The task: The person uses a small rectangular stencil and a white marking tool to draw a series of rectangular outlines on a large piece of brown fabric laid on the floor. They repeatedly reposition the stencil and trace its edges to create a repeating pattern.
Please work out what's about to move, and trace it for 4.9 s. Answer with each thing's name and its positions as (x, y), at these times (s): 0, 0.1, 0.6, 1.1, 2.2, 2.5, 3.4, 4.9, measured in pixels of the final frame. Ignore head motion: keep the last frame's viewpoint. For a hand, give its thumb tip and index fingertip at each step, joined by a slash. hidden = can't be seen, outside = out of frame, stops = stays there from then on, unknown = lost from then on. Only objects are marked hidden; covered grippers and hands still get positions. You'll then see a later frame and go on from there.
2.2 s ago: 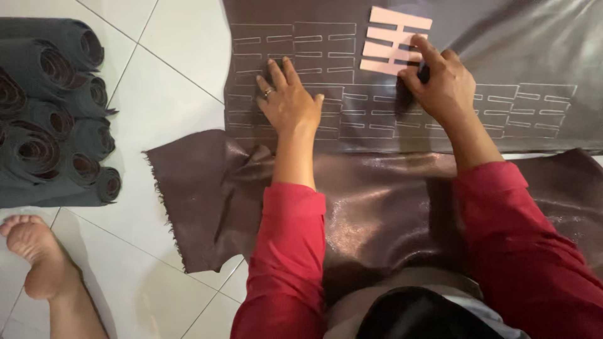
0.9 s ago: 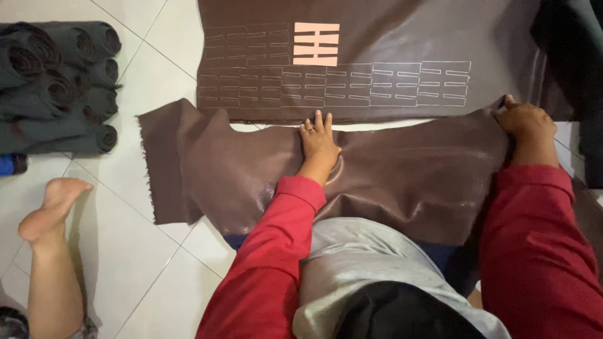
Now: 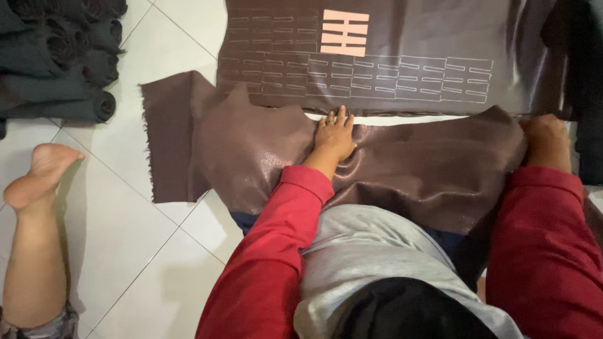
pink slotted stencil: (345, 33) (345, 33) (345, 33) (345, 33) (345, 33) (345, 33) (345, 33) (313, 35)
long shiny brown leather offcut: (358, 165) (362, 162) (378, 145) (371, 136) (347, 142) (343, 147) (345, 186) (319, 183)
left hand: (354, 145)/(351, 115) (359, 144)/(354, 114) (368, 124)/(363, 102) (355, 111)/(354, 109) (183, 106)/(183, 98) (173, 110)/(162, 100) (231, 221)/(252, 201) (302, 83)/(277, 47)
right hand: (518, 105)/(534, 118) (523, 102)/(539, 115) (523, 92)/(539, 104) (530, 74)/(533, 89) (541, 113)/(543, 113) (543, 129)/(538, 134) (472, 244)/(473, 227) (346, 79)/(351, 46)

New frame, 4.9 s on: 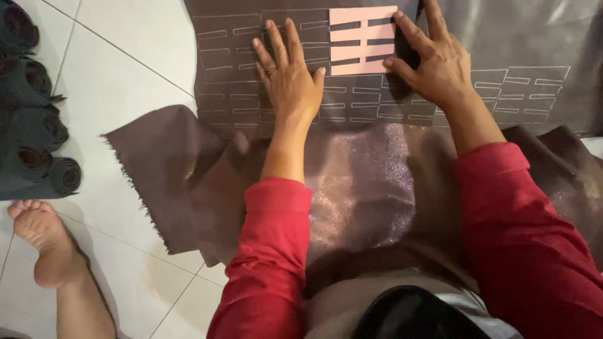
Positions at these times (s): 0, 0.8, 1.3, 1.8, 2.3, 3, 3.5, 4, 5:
pink slotted stencil: (363, 40) (354, 49) (354, 53) (347, 55) (341, 55) (334, 54) (325, 51) (322, 46) (316, 45)
thin marking pen: hidden hidden hidden hidden hidden hidden hidden (330, 66) (312, 65)
left hand: (323, 70)/(286, 21) (321, 76)/(278, 29) (321, 75)/(277, 30) (316, 78)/(270, 32) (315, 78)/(267, 32) (326, 81)/(337, 43) (343, 107)/(354, 70) (359, 123)/(355, 77) (314, 91)/(325, 75)
right hand: (385, 64)/(397, 16) (381, 70)/(393, 22) (381, 73)/(391, 26) (386, 65)/(391, 34) (382, 65)/(387, 28) (379, 66)/(381, 27) (377, 55)/(384, 22) (342, 60)/(339, 61) (320, 64)/(321, 64)

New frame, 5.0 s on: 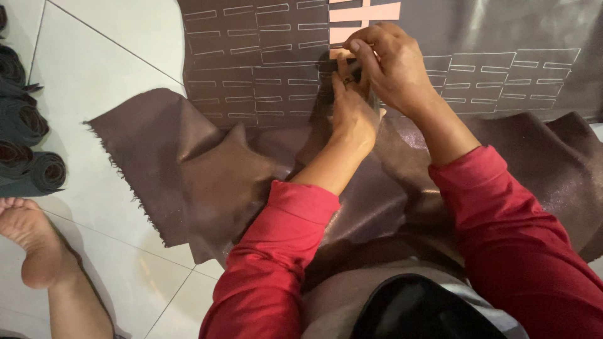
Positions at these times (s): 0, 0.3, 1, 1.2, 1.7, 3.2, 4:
pink slotted stencil: (362, 21) (362, 22) (357, 24) (355, 21) (347, 30) (341, 26) (353, 25)
thin marking pen: (347, 44) (359, 45) (345, 45) (340, 45) (343, 26) (338, 5) outside
left hand: (340, 73)/(349, 57) (394, 92)/(382, 55) (359, 69)/(359, 56) (335, 75)/(348, 56) (382, 105)/(383, 63) (375, 82)/(357, 51) (368, 113)/(371, 53)
right hand: (356, 43)/(356, 43) (374, 42)/(374, 42) (357, 38)/(359, 36) (354, 38)/(353, 38) (359, 23)/(355, 22) (349, 1)/(349, 3) outside

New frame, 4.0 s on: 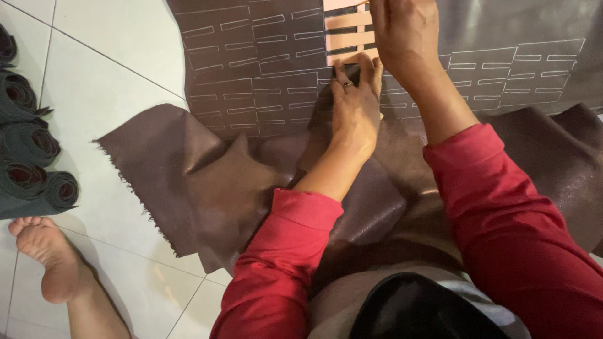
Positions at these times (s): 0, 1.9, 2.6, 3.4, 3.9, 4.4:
thin marking pen: (367, 3) hidden hidden hidden (391, 10) (409, 12)

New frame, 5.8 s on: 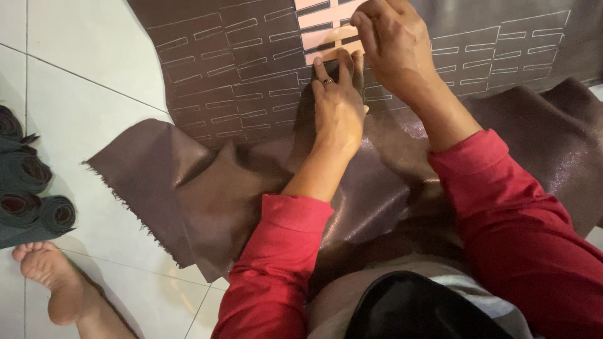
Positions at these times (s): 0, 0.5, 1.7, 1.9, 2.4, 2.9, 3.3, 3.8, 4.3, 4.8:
pink slotted stencil: (335, 24) (333, 25) (332, 29) (332, 28) (333, 28) (332, 30) (331, 30) (326, 25) (412, 10) (394, 15)
thin marking pen: (350, 24) (378, 20) (356, 44) (378, 37) (378, 51) (353, 54) (317, 62) hidden hidden hidden
left hand: (364, 104)/(354, 49) (359, 106)/(351, 50) (361, 99)/(348, 54) (359, 92)/(349, 54) (331, 67)/(333, 56) (315, 60)/(324, 44) (300, 66)/(308, 13) (303, 57)/(280, 7) (314, 59)/(280, 6) (307, 48)/(268, 4)
right hand: (364, 16)/(365, 19) (397, 14)/(393, 17) (369, 38)/(371, 41) (393, 29)/(392, 34) (391, 40)/(393, 43) (365, 46)/(367, 47) (325, 59)/(327, 56) (345, 47)/(347, 17) (425, 30)/outside (408, 37)/(415, 4)

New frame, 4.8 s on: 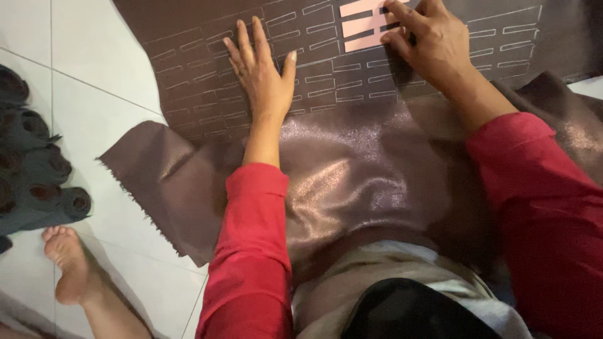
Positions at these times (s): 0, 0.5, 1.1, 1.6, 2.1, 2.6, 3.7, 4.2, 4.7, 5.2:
pink slotted stencil: (374, 19) (367, 23) (368, 24) (368, 22) (369, 22) (369, 21) (373, 10) (359, 6) (359, 8) (371, 11)
thin marking pen: hidden hidden hidden (442, 7) (435, 1) outside outside outside outside outside
left hand: (295, 53)/(255, 16) (329, 46)/(289, 16) (347, 52)/(307, 15) (342, 55)/(309, 17) (336, 59)/(307, 18) (338, 57)/(307, 18) (361, 39)/outside (377, 50)/(388, 10) (386, 59)/(388, 18) (377, 49)/(397, 8)
right hand: (388, 38)/(392, 7) (385, 40)/(386, 6) (388, 41)/(390, 11) (420, 21)/(427, 18) (407, 28)/(427, 19) (409, 26)/(428, 16) outside/(431, 1) outside outside outside

